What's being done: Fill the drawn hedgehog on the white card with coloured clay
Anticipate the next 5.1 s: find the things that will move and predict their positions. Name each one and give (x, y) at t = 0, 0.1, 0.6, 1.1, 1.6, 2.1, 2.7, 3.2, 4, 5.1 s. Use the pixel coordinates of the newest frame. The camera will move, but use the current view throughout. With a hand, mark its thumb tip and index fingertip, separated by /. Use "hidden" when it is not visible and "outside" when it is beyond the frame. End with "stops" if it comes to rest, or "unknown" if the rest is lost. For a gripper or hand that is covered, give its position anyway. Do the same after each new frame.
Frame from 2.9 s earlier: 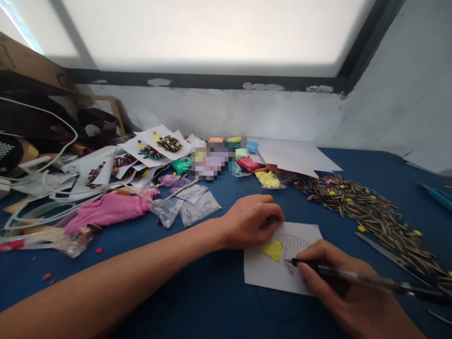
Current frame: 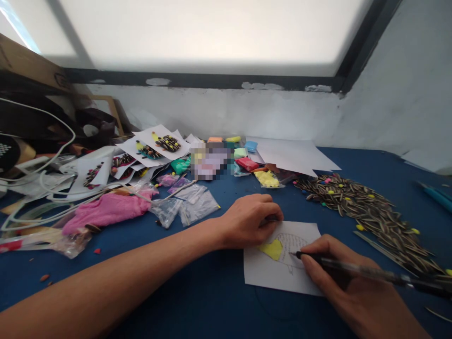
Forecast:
right hand: (301, 255)/(302, 264) (302, 255)/(303, 265) (301, 257)/(302, 267) (301, 258)/(302, 271) (303, 261)/(304, 272) (302, 261)/(303, 274) (300, 262)/(300, 274) (302, 261)/(302, 273) (304, 252)/(304, 254) (305, 253)/(307, 259)

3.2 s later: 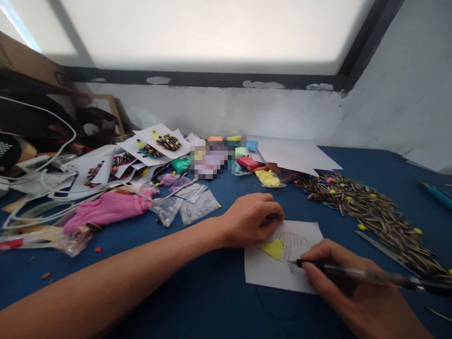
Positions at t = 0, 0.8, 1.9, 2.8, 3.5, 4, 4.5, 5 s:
black pen: (369, 277) (372, 266) (373, 268) (373, 269) (373, 271) stops
right hand: (303, 261)/(303, 272) (306, 251)/(305, 253) (306, 253)/(308, 258) (306, 254)/(309, 261) (308, 256)/(311, 266) (306, 256)/(309, 266) (307, 257)/(308, 268) (309, 258)/(310, 269)

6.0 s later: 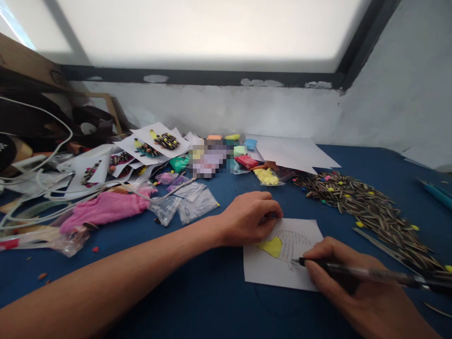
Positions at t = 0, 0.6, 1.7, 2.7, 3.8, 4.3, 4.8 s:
black pen: (371, 275) (371, 276) (379, 267) (377, 268) stops
right hand: (305, 259)/(305, 272) (306, 259)/(306, 271) (312, 250)/(310, 254) (310, 251)/(311, 258) stops

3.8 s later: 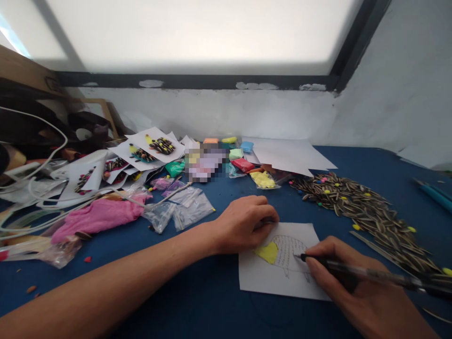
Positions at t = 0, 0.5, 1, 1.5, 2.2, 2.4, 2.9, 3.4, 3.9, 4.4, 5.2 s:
black pen: (371, 275) (371, 276) (372, 276) (371, 276) (372, 281) (371, 281) (371, 282) (370, 283) (370, 286) (371, 287) (379, 271)
right hand: (307, 258)/(308, 266) (306, 256)/(307, 265) (305, 257)/(307, 266) (307, 257)/(310, 269) (306, 262)/(307, 272) (307, 262)/(309, 273) (305, 264)/(308, 276) (308, 265)/(310, 279) (306, 267)/(306, 279) (308, 267)/(309, 280) (310, 253)/(309, 258)

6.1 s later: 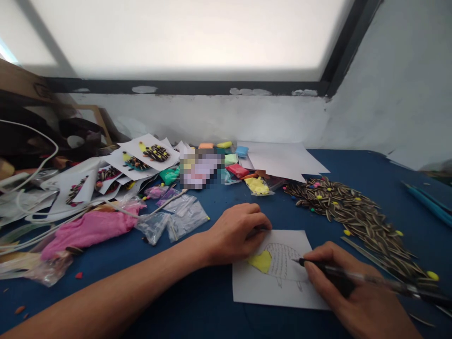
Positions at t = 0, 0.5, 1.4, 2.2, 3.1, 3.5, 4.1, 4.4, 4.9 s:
black pen: (369, 282) (384, 290) (371, 287) (363, 262) (353, 264) (350, 263) (351, 266) (363, 265) (354, 264)
white card with hedgehog drawing: (273, 266) (273, 266) (273, 266) (269, 253) stops
left hand: (263, 232)/(269, 233) (269, 242)/(268, 236) (259, 234)/(262, 238) (268, 225)/(278, 223) (291, 286)/(281, 227) stops
right hand: (303, 261)/(303, 268) (314, 265)/(314, 272) (310, 263)/(310, 270) (306, 244)/(306, 253) (302, 247)/(300, 251) (299, 246)/(298, 250) (299, 249)/(299, 256) (306, 248)/(304, 253) (303, 246)/(302, 253)

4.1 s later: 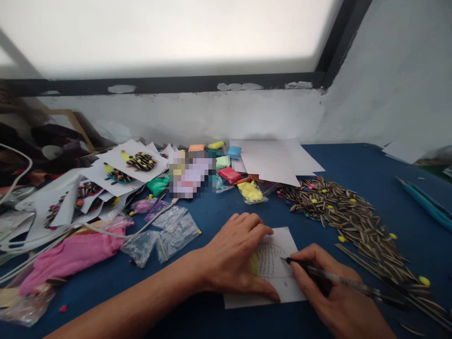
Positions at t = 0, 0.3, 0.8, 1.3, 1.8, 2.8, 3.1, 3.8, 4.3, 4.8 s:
black pen: (344, 282) (356, 281) (347, 281) (348, 282) (356, 280) (357, 282) (354, 282) (354, 287) (343, 288) (338, 287)
right hand: (292, 264)/(292, 270) (299, 262)/(297, 266) (296, 260)/(295, 266) (295, 260)/(296, 268) (303, 260)/(302, 267) (304, 260)/(304, 269) (301, 260)/(301, 269) (300, 264)/(300, 270) (290, 267)/(287, 268) (289, 266)/(286, 269)

